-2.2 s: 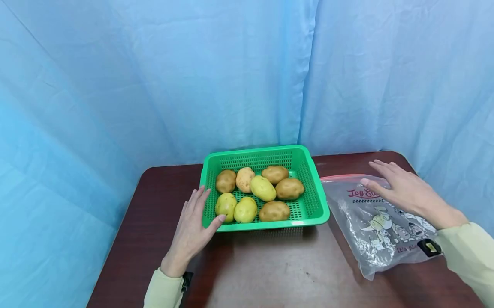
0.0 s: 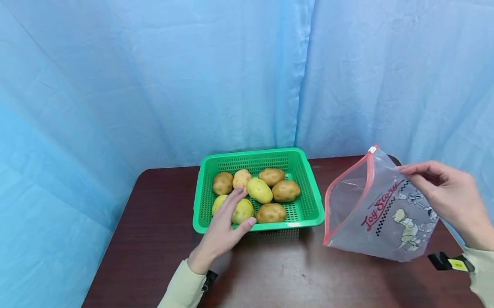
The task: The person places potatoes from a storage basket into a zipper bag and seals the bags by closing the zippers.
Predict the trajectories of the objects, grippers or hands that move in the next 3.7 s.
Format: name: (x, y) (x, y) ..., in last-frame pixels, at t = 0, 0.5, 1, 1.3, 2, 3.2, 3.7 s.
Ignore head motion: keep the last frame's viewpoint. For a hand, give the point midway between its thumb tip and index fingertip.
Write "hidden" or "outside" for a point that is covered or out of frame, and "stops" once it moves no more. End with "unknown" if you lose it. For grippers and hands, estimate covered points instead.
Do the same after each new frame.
clear Toy Story zipper bag with pink seal: (380, 210) (357, 212) (347, 212) (343, 212) (343, 219) (353, 217) (352, 215)
left hand: (256, 203) (300, 205) (306, 212) (311, 212) (316, 215) (311, 211) (292, 192)
right hand: (405, 172) (378, 178) (361, 174) (351, 185) (322, 195) (353, 193) (352, 193)

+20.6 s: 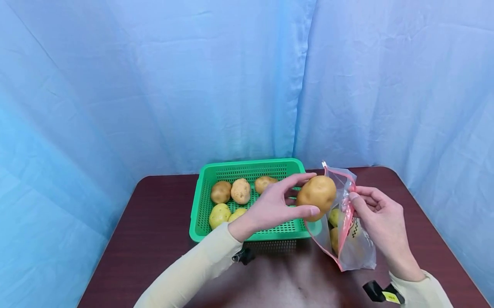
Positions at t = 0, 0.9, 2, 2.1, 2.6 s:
brown potato: (340, 240) hidden (332, 247) stops
brown potato: (316, 198) (328, 204) (331, 218) (330, 219) (331, 223)
left hand: (319, 191) (330, 202) (307, 208) (309, 210) (309, 215)
right hand: (352, 193) (351, 190) (366, 190) (364, 195) (364, 193)

